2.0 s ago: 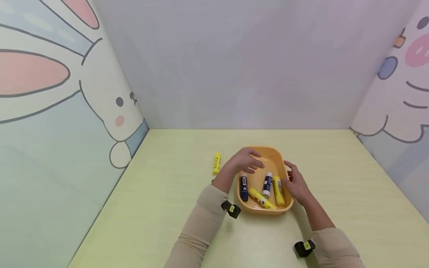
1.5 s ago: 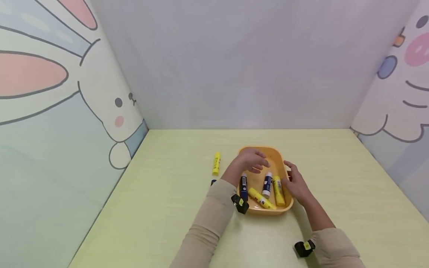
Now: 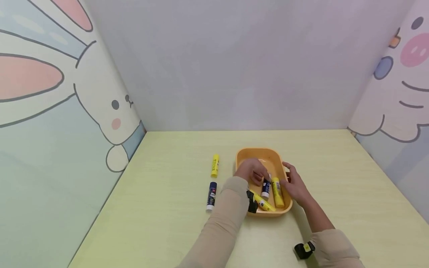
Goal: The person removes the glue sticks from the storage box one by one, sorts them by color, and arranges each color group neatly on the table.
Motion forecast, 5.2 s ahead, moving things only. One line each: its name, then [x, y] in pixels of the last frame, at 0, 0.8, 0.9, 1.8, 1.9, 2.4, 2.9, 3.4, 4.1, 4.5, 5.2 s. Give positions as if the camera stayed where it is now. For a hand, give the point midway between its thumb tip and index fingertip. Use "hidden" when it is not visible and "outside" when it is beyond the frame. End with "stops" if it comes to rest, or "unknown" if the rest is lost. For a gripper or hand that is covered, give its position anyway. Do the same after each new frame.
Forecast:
navy glue stick with white ends: [266, 187] [265, 186] [265, 184] [268, 180] [267, 179] [263, 177] [259, 177] [256, 177] [241, 178] [233, 180] [225, 183]
left hand: [271, 178] [271, 179] [270, 177] [273, 172] [274, 172] [271, 169] [266, 168] [260, 168] [244, 168] [236, 170] [227, 173]

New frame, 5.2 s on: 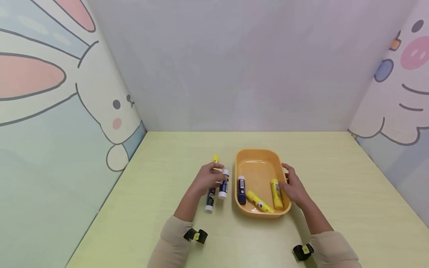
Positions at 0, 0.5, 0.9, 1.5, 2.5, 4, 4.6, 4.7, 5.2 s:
navy glue stick with white ends: [224, 184] [217, 185] [212, 187] [202, 190] [193, 193] stops
left hand: [226, 174] [219, 175] [213, 177] [203, 180] [194, 185] [193, 185] [192, 186] [191, 186] [195, 180]

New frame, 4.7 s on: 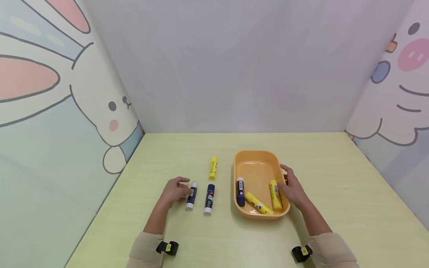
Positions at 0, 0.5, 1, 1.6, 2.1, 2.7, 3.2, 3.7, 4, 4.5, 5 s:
left hand: [190, 188] [194, 182] [201, 178] [214, 175] [226, 171] [244, 171] [255, 170] [264, 170] [270, 170] [274, 170] [275, 176]

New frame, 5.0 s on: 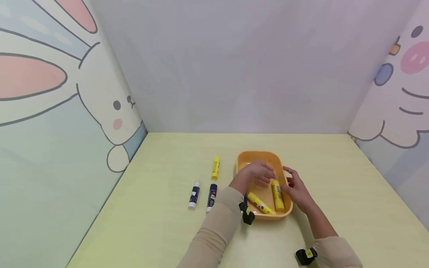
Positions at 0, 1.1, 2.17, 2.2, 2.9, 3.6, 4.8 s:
yellow glue stick: [278, 195] [278, 195] [277, 192] [277, 192] [275, 184] [274, 182] [269, 175]
left hand: [278, 176] [276, 181] [280, 186] [280, 186] [279, 178] [279, 172] [275, 166]

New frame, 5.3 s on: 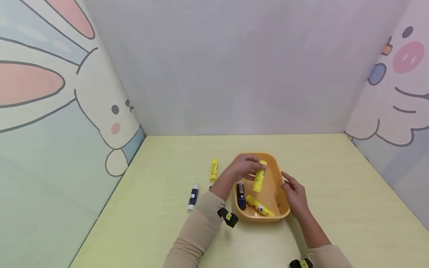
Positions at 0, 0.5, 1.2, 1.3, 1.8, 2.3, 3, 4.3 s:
yellow glue stick: [260, 176] [251, 179] [239, 173] [236, 173] [228, 173] [221, 171] [209, 169] [199, 168]
left hand: [266, 166] [257, 168] [243, 163] [241, 163] [231, 162] [224, 161] [211, 159] [200, 159]

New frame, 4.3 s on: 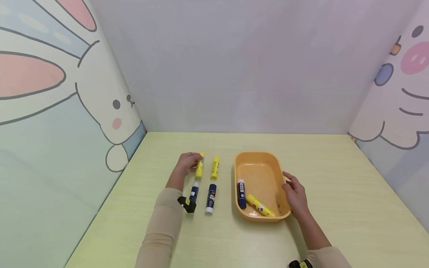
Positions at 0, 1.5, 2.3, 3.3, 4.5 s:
left hand: [201, 157] [198, 159] [197, 160] [193, 163] [203, 161]

